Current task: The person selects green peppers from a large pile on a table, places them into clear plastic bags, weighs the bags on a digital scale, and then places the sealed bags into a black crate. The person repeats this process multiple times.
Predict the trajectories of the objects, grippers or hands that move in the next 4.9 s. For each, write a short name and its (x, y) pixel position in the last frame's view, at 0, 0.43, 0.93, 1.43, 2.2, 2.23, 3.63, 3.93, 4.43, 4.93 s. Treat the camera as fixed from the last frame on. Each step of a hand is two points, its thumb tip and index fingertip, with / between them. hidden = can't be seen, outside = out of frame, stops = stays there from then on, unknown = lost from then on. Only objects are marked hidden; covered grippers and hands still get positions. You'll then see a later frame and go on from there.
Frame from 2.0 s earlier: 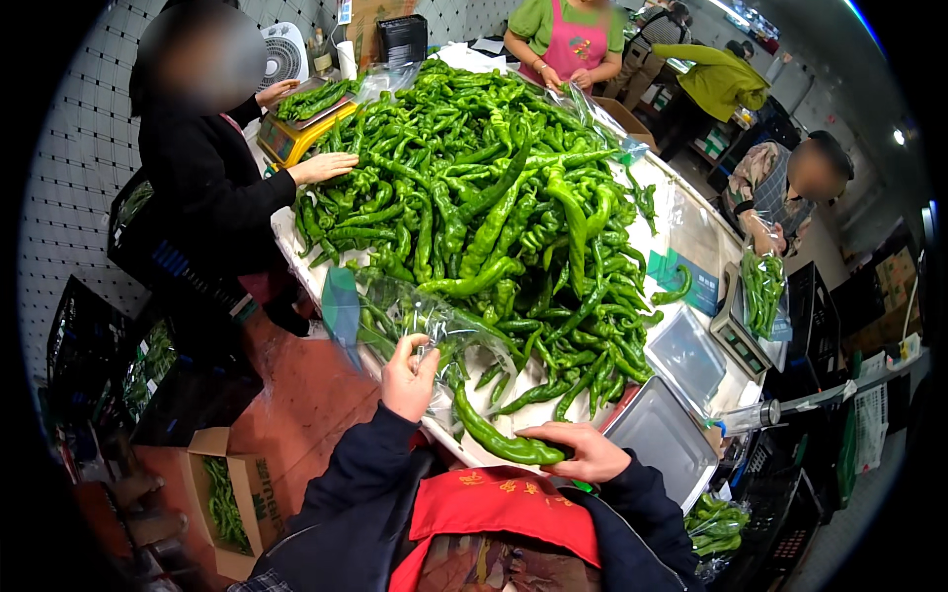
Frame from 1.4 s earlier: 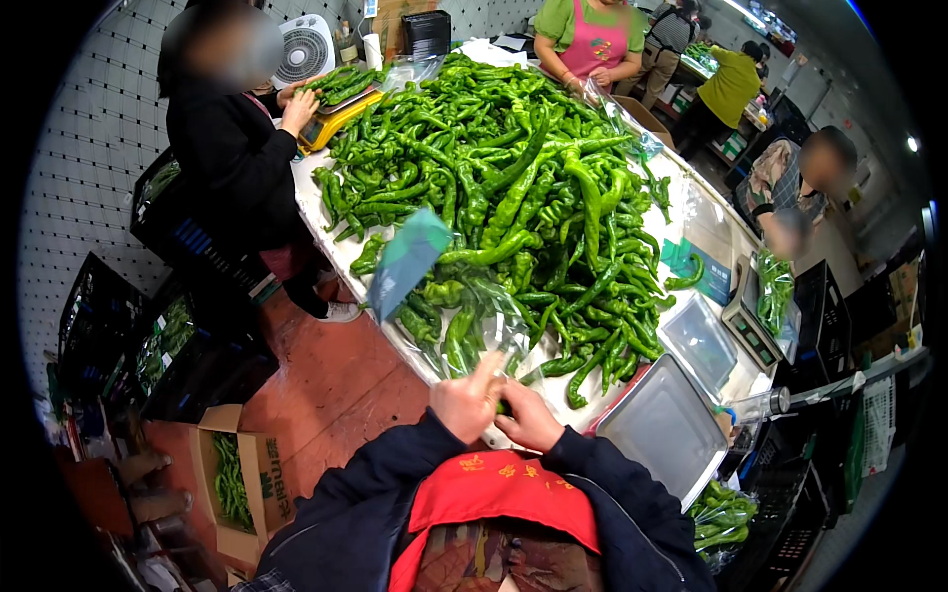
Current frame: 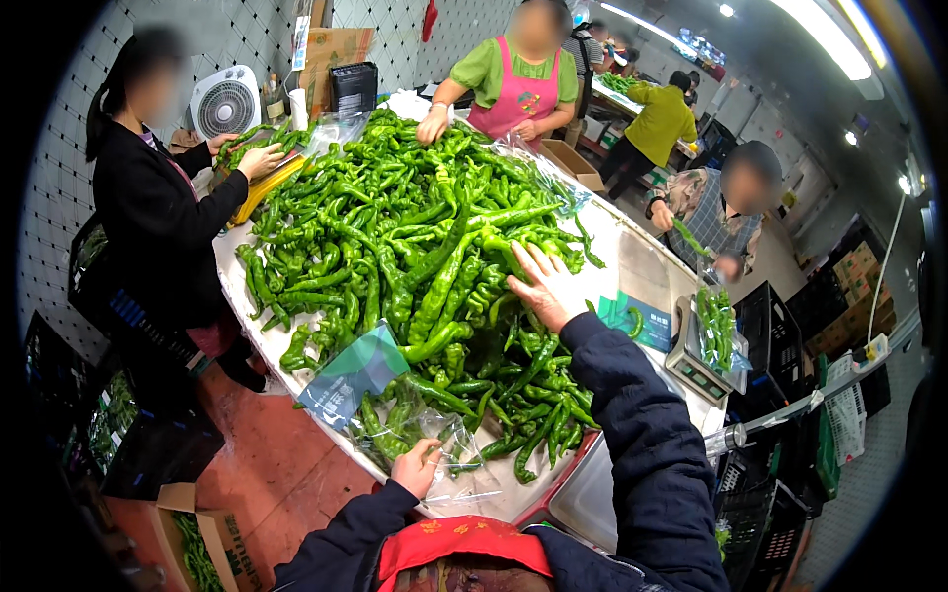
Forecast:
light green pepper: (508, 259) (621, 374) (479, 476) (452, 482) (402, 405) (400, 408) hidden hidden hidden hidden
large light green pepper: (438, 289) (438, 289) (438, 289) (438, 289) (438, 289) (438, 289) (442, 282) (515, 322) (519, 501) (397, 431)
left hand: (439, 453)/(437, 444) (440, 449)/(439, 441) (467, 454)/(462, 440) (464, 475)/(466, 458) (479, 481)/(481, 463) (478, 480)/(480, 463) (441, 443)/(444, 434) (441, 442)/(443, 434) (469, 455)/(468, 443) (494, 485)/(496, 472)
right hand: (527, 293)/(512, 280) (582, 380)/(583, 358) (495, 498)/(479, 467) (465, 466)/(447, 456) (411, 437)/(416, 398) (414, 443)/(419, 404) (424, 306)/(425, 297) (492, 397)/(502, 359) (550, 538)/(535, 492) (437, 455)/(420, 424)

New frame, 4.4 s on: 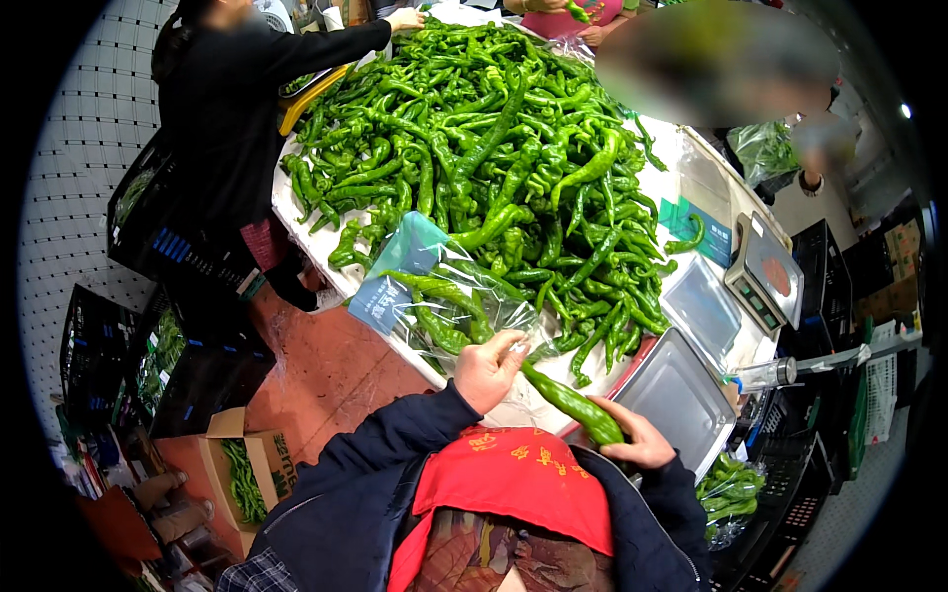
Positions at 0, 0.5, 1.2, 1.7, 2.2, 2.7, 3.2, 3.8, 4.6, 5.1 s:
clear plastic bag with blue label: (440, 299) (440, 311) (434, 317) (430, 316) (432, 317) (439, 331) stops
large light green pepper: (575, 404) (450, 321) hidden hidden hidden hidden hidden hidden hidden hidden
curved bright green pepper: (492, 228) (492, 228) (492, 228) (492, 228) (584, 404) (492, 361) hidden hidden hidden hidden
long dark green pepper: (496, 132) (496, 132) (496, 132) (496, 132) (496, 132) (496, 132) (496, 132) (496, 132) (508, 257) (586, 447)
left hand: (525, 349)/(525, 336) (550, 384)/(553, 369) (503, 346)/(504, 342) (508, 351)/(509, 347) (515, 346)/(518, 343) (557, 386)/(562, 372) (553, 386)/(556, 375) (506, 350)/(507, 352) (506, 348)/(508, 352) (515, 354)/(515, 355)
right hand: (602, 453)/(591, 398) (492, 348)/(475, 316) (517, 375)/(517, 367) (504, 244)/(497, 231) (612, 426)/(605, 410) (532, 396)/(524, 365) (466, 343)/(458, 312) (502, 312)/(504, 299) (554, 314)/(556, 270) (654, 470)/(638, 443)

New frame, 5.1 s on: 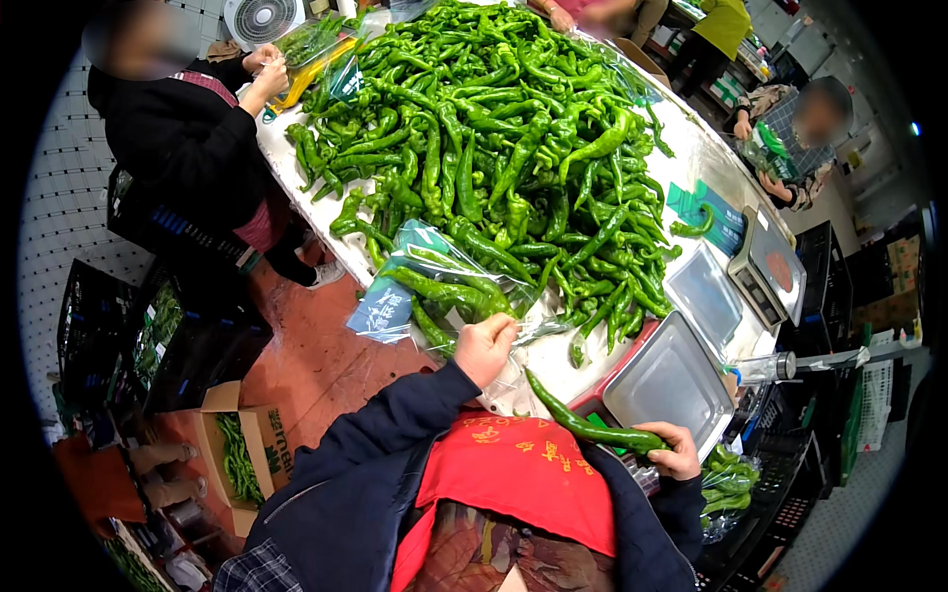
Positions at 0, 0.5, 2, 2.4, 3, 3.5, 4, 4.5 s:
clear plastic bag with blue label: (440, 296) (443, 309) (449, 301) (447, 299) (442, 295) (441, 307) (447, 316) (452, 300)
long dark green pepper: (585, 426) (561, 388) hidden hidden hidden hidden hidden hidden
wrinkled green pepper: hidden hidden (521, 156) (521, 156) (627, 334) (575, 417) (487, 326) hidden
left hand: (516, 328)/(516, 329) (552, 372)/(551, 366) (529, 347)/(530, 345) (532, 355)/(535, 351) (533, 345)/(533, 343) (566, 377)/(565, 374) (561, 394)/(563, 387) (541, 363)/(547, 353)
right hand: (653, 455)/(637, 426) (578, 400)/(555, 372) (620, 247)/(618, 235) (558, 146)/(564, 123) (638, 340)/(630, 288) (570, 390)/(557, 364) (506, 336)/(501, 299) (513, 354)/(525, 309)

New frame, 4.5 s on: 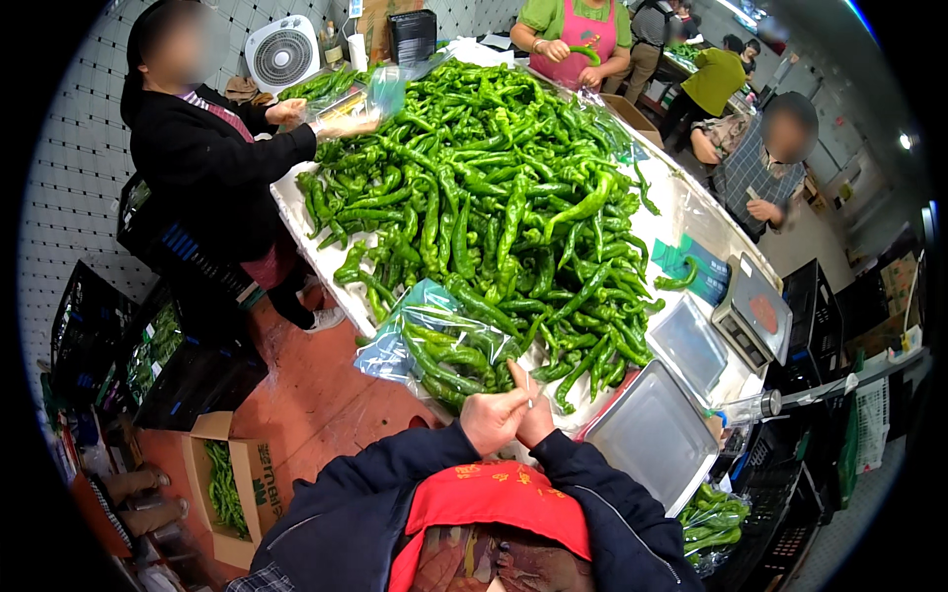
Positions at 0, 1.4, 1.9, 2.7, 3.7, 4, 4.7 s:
twisted green pepper: hidden (480, 172) (569, 194) (623, 414) hidden hidden hidden
small green peppers: hidden hidden hidden hidden (556, 417) (547, 425) (560, 459)
left hand: (524, 407)/(530, 398) (517, 396)/(516, 395) (519, 390)/(517, 388) (517, 398)/(514, 396) (477, 371)/(485, 379) (476, 369)/(484, 377) (523, 390)/(521, 394)
right hand: (500, 400)/(512, 359) (502, 185)/(501, 172) (602, 231)/(602, 214) (660, 425)/(649, 405) (573, 395)/(569, 386) (555, 399)/(556, 390) (574, 483)/(554, 436)

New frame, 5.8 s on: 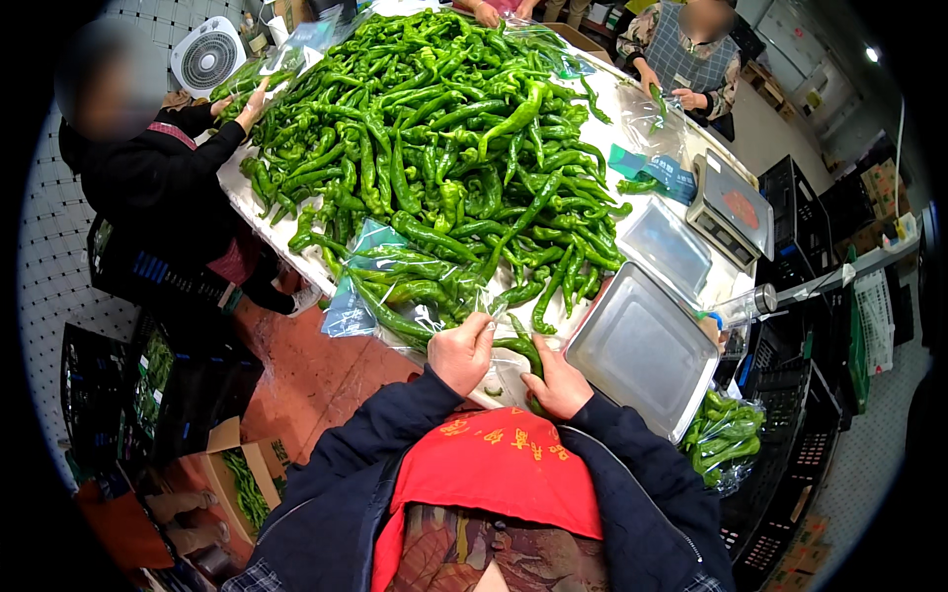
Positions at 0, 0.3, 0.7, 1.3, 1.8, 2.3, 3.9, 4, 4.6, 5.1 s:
clear plastic bag with blue label: (410, 289) (406, 290) (407, 291) (408, 290) (404, 291) (405, 293) (399, 296) (398, 297) (402, 287) (673, 306)
small green peppers: (523, 349) (522, 356) (472, 322) hidden hidden hidden hidden hidden hidden hidden
left hand: (494, 332)/(495, 326) (503, 344)/(504, 333) (511, 345)/(512, 333) (516, 347)/(516, 339) (517, 342)/(518, 334) (519, 349)/(517, 345) (523, 360)/(523, 358) (524, 360)/(523, 358) (529, 324)/(540, 312) (682, 462)/(702, 455)
right hand: (518, 382)/(530, 339) (515, 378)/(524, 340) (500, 367)/(499, 330) (505, 351)/(501, 313) (492, 340)/(485, 306) (496, 352)/(501, 308) (474, 334)/(461, 305) (475, 334)/(459, 307) (434, 344)/(417, 318) (638, 380)/(664, 333)

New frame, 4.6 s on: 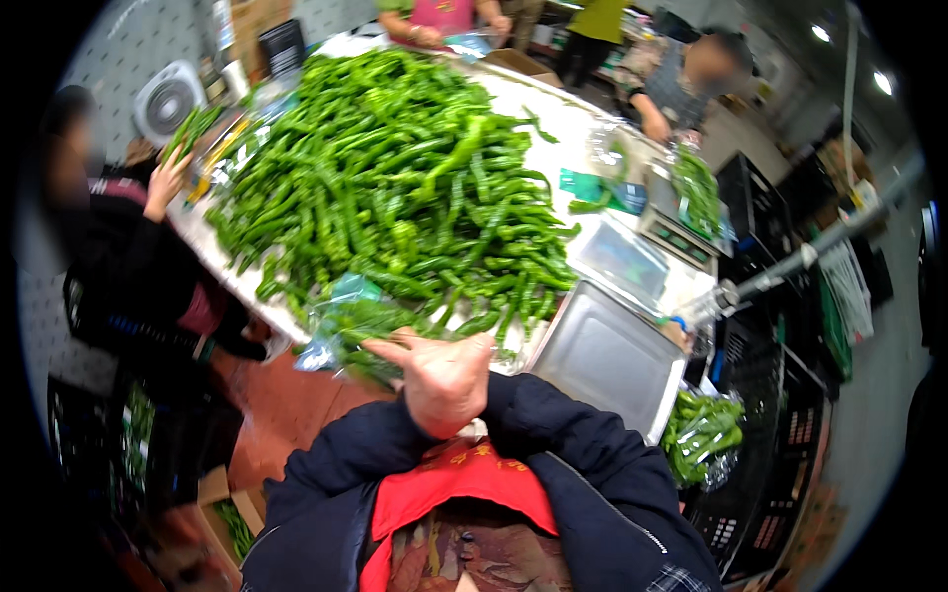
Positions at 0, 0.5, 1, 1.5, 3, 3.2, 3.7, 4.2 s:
clear plastic bag with blue label: (363, 329) (624, 318) (643, 346) (639, 340) (630, 345) (629, 343) stops
left hand: (483, 353)/(490, 340) (655, 464)/(674, 455) (653, 453)/(663, 448) (626, 434)/(644, 429) (580, 435)/(568, 435) (574, 431)/(561, 431) (555, 427)/(547, 425) (584, 432)/(576, 429)
right hand: (400, 379)/(382, 357) (601, 393)/(619, 345) (610, 389)/(623, 358) (617, 351)/(643, 329) (609, 377)/(618, 358) (597, 377)/(613, 357) (606, 401)/(625, 369) (630, 374)/(642, 365)

